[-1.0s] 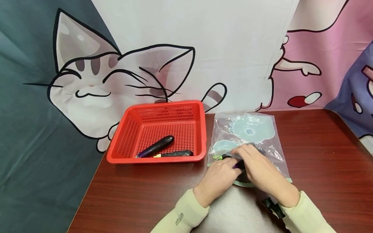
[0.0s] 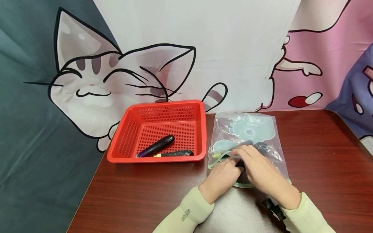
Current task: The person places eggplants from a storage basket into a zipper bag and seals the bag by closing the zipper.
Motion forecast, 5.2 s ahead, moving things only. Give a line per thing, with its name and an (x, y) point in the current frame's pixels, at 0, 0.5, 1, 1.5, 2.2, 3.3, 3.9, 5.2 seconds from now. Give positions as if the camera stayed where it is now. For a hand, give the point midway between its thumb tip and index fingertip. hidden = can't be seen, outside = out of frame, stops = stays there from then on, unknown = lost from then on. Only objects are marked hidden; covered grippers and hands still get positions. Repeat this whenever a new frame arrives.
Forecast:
purple eggplant: (245, 155) (247, 151) (245, 147) (242, 145) stops
left hand: (240, 172) (237, 173) (238, 168) (236, 165) (238, 165) (241, 181) (236, 178) (196, 144)

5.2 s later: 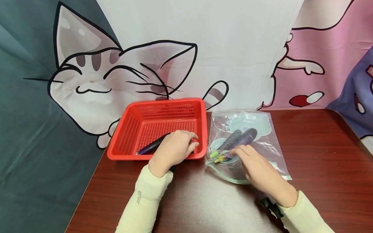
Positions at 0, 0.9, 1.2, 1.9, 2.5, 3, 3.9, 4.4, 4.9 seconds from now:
left hand: (197, 142) (179, 128) (173, 126) (166, 131) (160, 140) (153, 147) (148, 148) (148, 148) (149, 143)

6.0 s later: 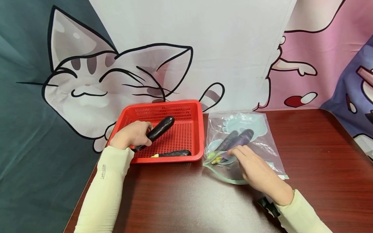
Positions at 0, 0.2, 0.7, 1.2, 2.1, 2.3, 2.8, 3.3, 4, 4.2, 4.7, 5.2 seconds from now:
glossy dark purple eggplant: (154, 133) (156, 133) (160, 136) (166, 138) (181, 149) (186, 151) (193, 157) (201, 163) (211, 172) (213, 172) (217, 175) (221, 173)
left hand: (149, 139) (151, 138) (156, 141) (161, 143) (176, 155) (180, 157) (186, 161) (192, 168) (201, 175) (201, 178) (205, 182) (208, 182)

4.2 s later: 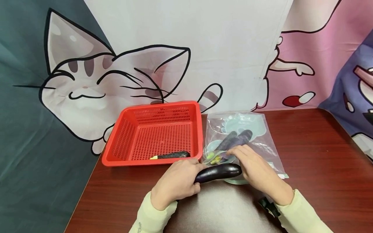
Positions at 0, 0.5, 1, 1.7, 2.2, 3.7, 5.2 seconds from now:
glossy dark purple eggplant: (212, 173) (216, 176) (220, 175) (224, 171) (227, 170) (234, 165) (237, 160)
left hand: (200, 180) (204, 184) (207, 184) (213, 182) (216, 181) (230, 174) (231, 170)

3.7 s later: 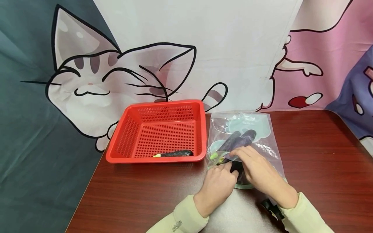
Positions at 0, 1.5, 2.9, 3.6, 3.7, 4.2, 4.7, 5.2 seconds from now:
left hand: (234, 175) (234, 170) (239, 187) (229, 168) (226, 165) (211, 155) (196, 141) (189, 135)

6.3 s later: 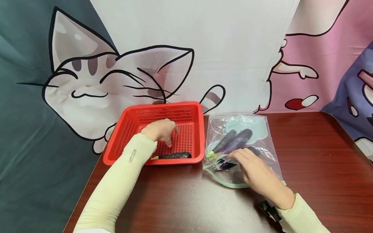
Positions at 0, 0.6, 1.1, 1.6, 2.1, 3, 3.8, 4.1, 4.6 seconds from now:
dark green cucumber-like vegetable with yellow tip: (173, 156) (173, 156) (173, 156) (172, 155) (172, 155) (169, 143) (172, 138) (173, 138) (176, 139)
left hand: (175, 140) (174, 150) (172, 155) (169, 158) (169, 156) (167, 145) (170, 141) (171, 140) (175, 142)

